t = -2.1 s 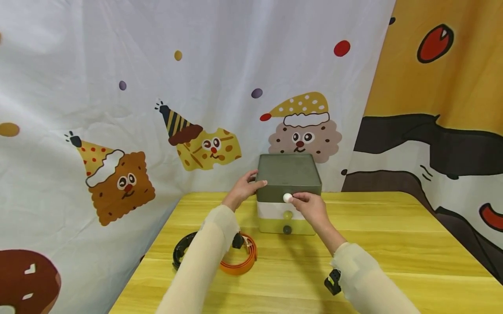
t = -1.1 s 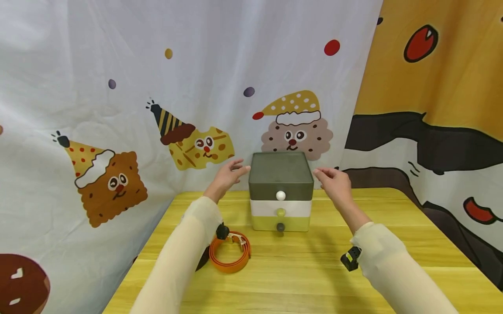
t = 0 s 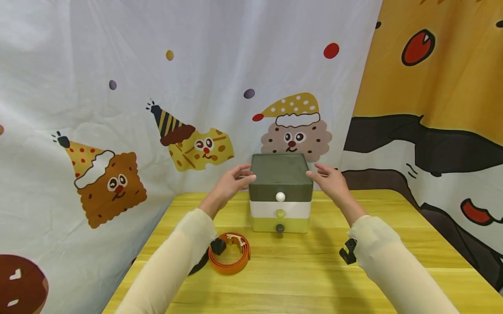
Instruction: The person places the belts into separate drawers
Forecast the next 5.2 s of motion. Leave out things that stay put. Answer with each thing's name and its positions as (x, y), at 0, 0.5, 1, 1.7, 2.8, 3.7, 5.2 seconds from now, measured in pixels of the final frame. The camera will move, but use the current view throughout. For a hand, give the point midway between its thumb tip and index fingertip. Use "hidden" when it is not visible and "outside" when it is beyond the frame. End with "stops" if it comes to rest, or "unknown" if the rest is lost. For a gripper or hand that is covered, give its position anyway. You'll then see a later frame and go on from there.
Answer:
left hand: (255, 171) (262, 187) (269, 201) (278, 211) (282, 215) (282, 214) (283, 221)

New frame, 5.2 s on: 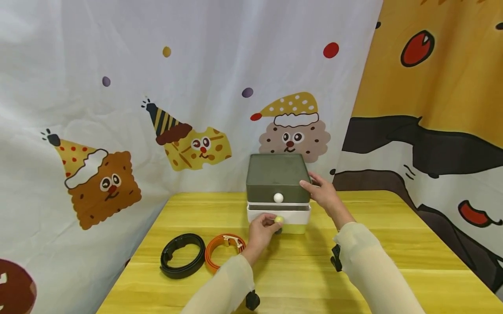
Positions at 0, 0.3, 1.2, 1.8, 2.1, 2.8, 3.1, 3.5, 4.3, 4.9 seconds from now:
white drawer with yellow knob: (278, 214) (278, 215) (279, 220) (279, 224) stops
left hand: (281, 222) (281, 225) (282, 233) (282, 239) (282, 241) (283, 245) (282, 245) (271, 245) (240, 234) (217, 232)

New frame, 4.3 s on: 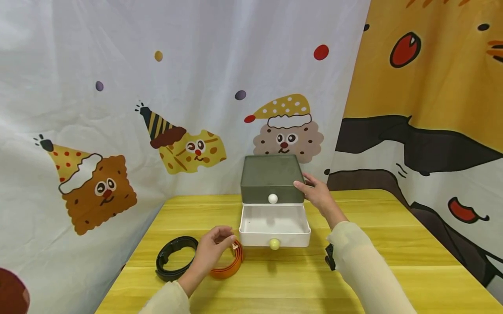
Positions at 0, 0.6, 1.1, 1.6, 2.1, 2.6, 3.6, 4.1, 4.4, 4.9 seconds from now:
coiled black belt: (177, 257) (177, 257) (177, 257) (177, 257) (177, 257) (180, 259) (180, 257) (179, 253) (178, 248) (186, 236)
left hand: (235, 235) (212, 233) (187, 237) (167, 251) (161, 262) (166, 268) (167, 273) (166, 269) (165, 263) (171, 250)

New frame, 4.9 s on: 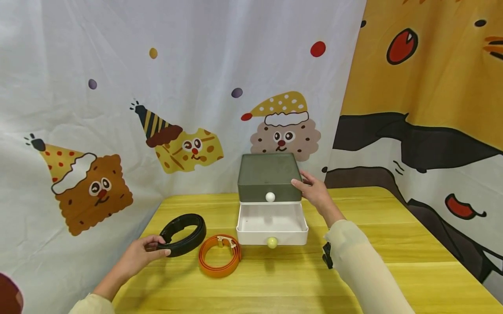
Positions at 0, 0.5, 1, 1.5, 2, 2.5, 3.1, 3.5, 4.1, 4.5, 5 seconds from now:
coiled black belt: (182, 235) (193, 225) (209, 218) (230, 216) (249, 218) (260, 222) (267, 221) (269, 221) stops
left hand: (168, 250) (178, 239) (191, 231) (212, 228) (231, 228) (242, 229) (251, 227) (254, 225) (259, 223) (262, 221) (261, 219)

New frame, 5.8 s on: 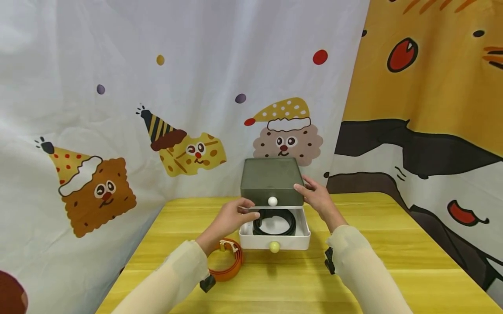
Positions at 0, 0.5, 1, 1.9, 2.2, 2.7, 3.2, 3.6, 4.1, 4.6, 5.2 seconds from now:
white drawer with yellow knob: (274, 237) (274, 237) (274, 237) (274, 237) (274, 237) (274, 237) (274, 237) (276, 235) (275, 235) (275, 232) (273, 227)
left hand: (259, 211) (259, 215) (260, 224) (265, 242) (268, 248) (271, 251) (273, 253) (275, 251) (275, 249) (276, 246) (276, 237)

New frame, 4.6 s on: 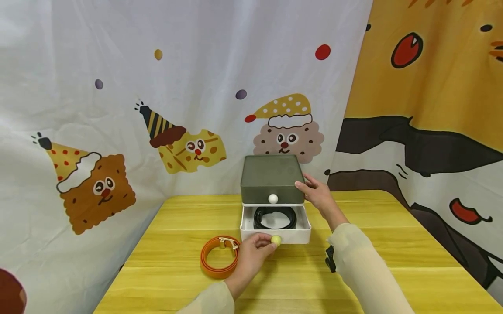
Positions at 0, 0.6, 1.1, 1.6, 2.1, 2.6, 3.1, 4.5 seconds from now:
white drawer with yellow knob: (276, 231) (274, 225) (273, 219) (273, 215) stops
left hand: (276, 244) (276, 235) (275, 228) (274, 223) (273, 219) (273, 218) (271, 222) (274, 231)

